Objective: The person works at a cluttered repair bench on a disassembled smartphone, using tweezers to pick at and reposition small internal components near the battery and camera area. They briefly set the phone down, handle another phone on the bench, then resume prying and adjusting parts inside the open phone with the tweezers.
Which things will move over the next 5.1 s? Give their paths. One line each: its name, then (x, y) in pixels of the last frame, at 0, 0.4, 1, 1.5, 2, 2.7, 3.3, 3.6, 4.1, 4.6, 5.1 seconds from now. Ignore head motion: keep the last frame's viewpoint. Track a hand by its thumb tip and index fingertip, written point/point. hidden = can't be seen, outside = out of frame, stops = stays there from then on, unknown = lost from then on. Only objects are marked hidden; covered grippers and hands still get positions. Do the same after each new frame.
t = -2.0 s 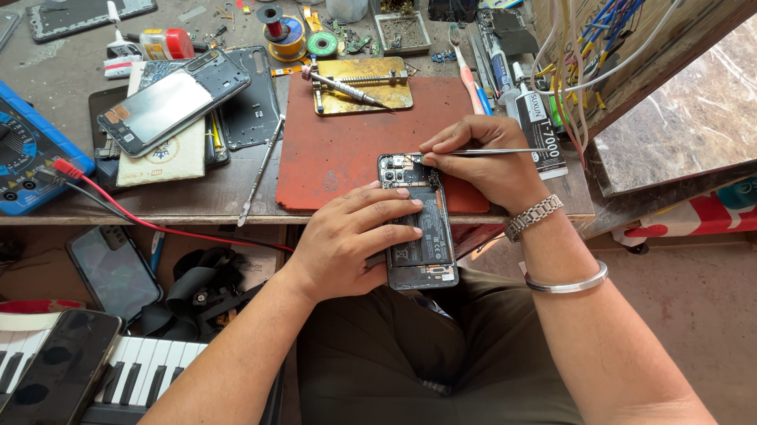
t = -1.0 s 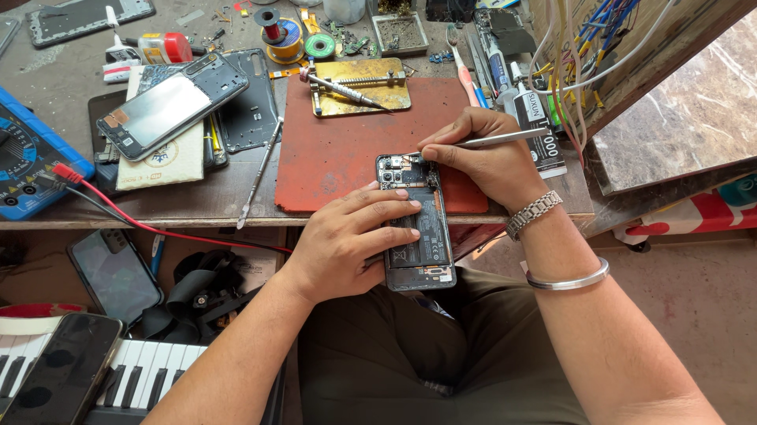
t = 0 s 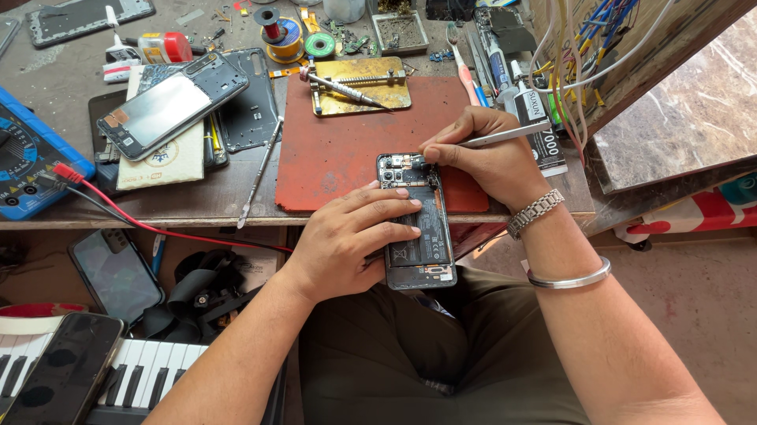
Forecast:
metal tweezers: (485, 141) (491, 133) (509, 130) (518, 122) (526, 133) (501, 138) (478, 158) (478, 158) (476, 158) (480, 146) (482, 137)
right hand: (433, 152)/(448, 148) (451, 122)/(456, 116) (489, 112)/(462, 101) (534, 88)/(467, 107) (495, 103)/(468, 108) (467, 111)/(449, 126) (429, 166)/(431, 150) (427, 168)/(429, 152) (427, 165)/(432, 158) (426, 154)/(438, 149) (428, 138)/(440, 152)

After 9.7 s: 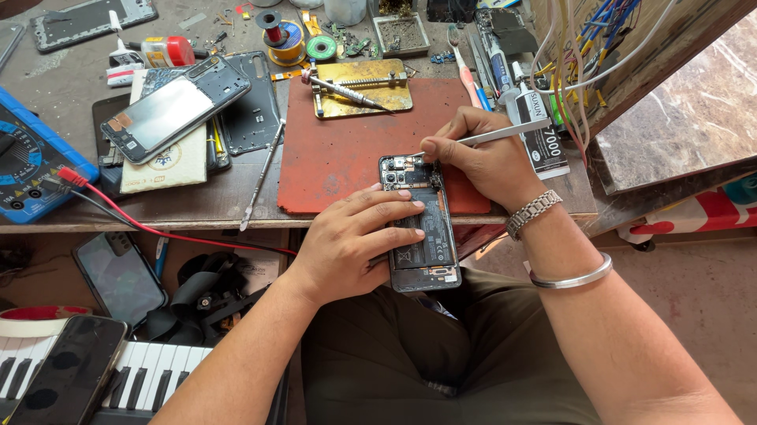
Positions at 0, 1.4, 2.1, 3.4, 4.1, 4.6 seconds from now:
metal tweezers: (483, 138) (476, 145) (481, 137) (525, 133) (515, 128) (487, 147)
right hand: (431, 144)/(444, 149) (423, 155)/(439, 150) (426, 143)/(446, 143) (490, 115)/(460, 115) (507, 92)/(460, 123) (438, 151)/(445, 147)

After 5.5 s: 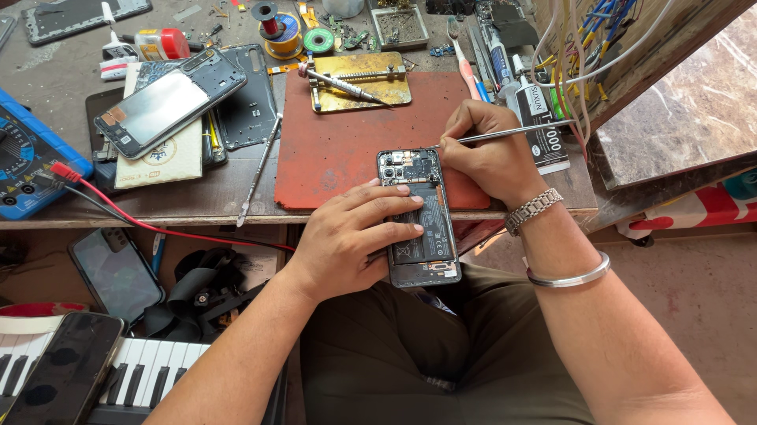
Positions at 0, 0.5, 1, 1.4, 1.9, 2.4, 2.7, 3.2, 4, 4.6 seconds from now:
metal tweezers: (499, 133) (500, 133) (484, 138) (486, 135) (497, 121) (484, 131) (501, 120) (480, 125) (483, 145) (468, 156)
right hand: (437, 146)/(452, 145) (432, 144)/(442, 145) (427, 149)/(433, 145) (425, 143)/(434, 143) (428, 134)/(438, 136) (425, 144)/(432, 142) (428, 137)/(438, 137) (416, 145)/(419, 141) (429, 141)/(435, 127) (413, 144)/(437, 138)

